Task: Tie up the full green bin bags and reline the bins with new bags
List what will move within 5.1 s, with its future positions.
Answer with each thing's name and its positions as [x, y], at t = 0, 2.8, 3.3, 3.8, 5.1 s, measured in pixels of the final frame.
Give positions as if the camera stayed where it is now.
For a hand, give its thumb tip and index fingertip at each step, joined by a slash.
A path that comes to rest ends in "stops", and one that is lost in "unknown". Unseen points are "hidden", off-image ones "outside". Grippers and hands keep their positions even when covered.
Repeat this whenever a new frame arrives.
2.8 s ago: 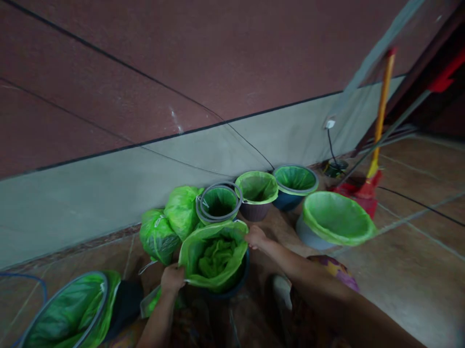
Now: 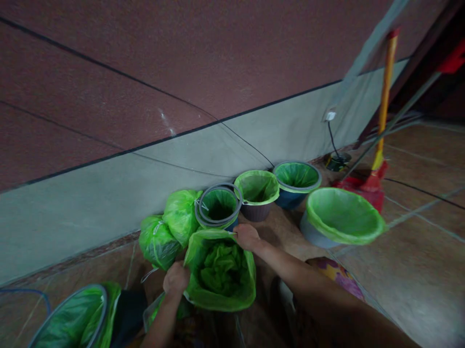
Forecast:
right hand: [236, 237]/[236, 240] [242, 230]/[242, 227] [244, 226]/[243, 225] [235, 230]/[235, 225] [237, 231]/[239, 224]

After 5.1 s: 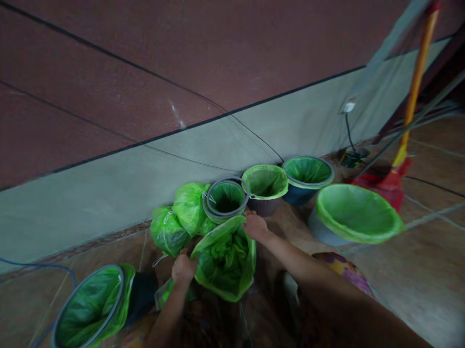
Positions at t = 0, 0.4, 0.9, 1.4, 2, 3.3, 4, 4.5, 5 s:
left hand: [195, 258]/[188, 252] [233, 287]/[231, 266] [237, 284]/[239, 295] [235, 285]/[235, 288] [208, 235]/[211, 234] [215, 220]/[224, 228] [221, 226]/[224, 234] [241, 247]/[246, 252] [227, 230]/[230, 240]
right hand: [244, 224]/[245, 217] [253, 248]/[249, 252] [251, 284]/[242, 273] [235, 259]/[235, 267] [236, 259]/[235, 264] [214, 221]/[218, 229] [233, 203]/[232, 201] [224, 206]/[221, 204] [230, 233]/[232, 239]

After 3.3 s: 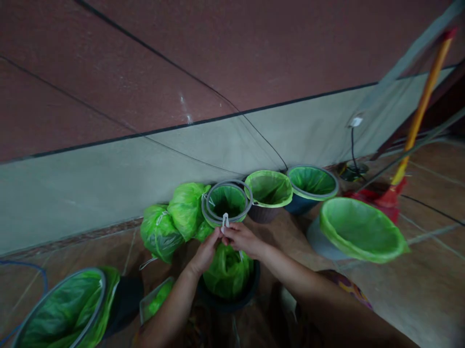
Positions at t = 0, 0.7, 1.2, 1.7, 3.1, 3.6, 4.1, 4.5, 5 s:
left hand: [219, 228]/[228, 236] [224, 233]/[225, 242] [245, 259]/[250, 265] [230, 238]/[232, 250] [226, 239]/[228, 242] [219, 242]/[218, 250] [228, 239]/[226, 241] [231, 239]/[230, 245] [228, 243]/[224, 242]
right hand: [218, 229]/[221, 238] [239, 210]/[237, 207] [229, 212]/[226, 210] [232, 241]/[234, 248] [231, 232]/[234, 237] [241, 234]/[245, 241] [227, 236]/[234, 247] [229, 223]/[226, 234] [230, 247]/[232, 250]

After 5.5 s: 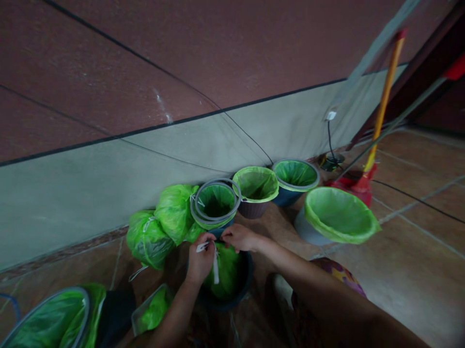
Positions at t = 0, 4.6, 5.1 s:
full green drawstring bin bag: [222, 271] [137, 218] [137, 218]
left hand: [213, 243]/[216, 242] [130, 238]/[134, 232] unknown

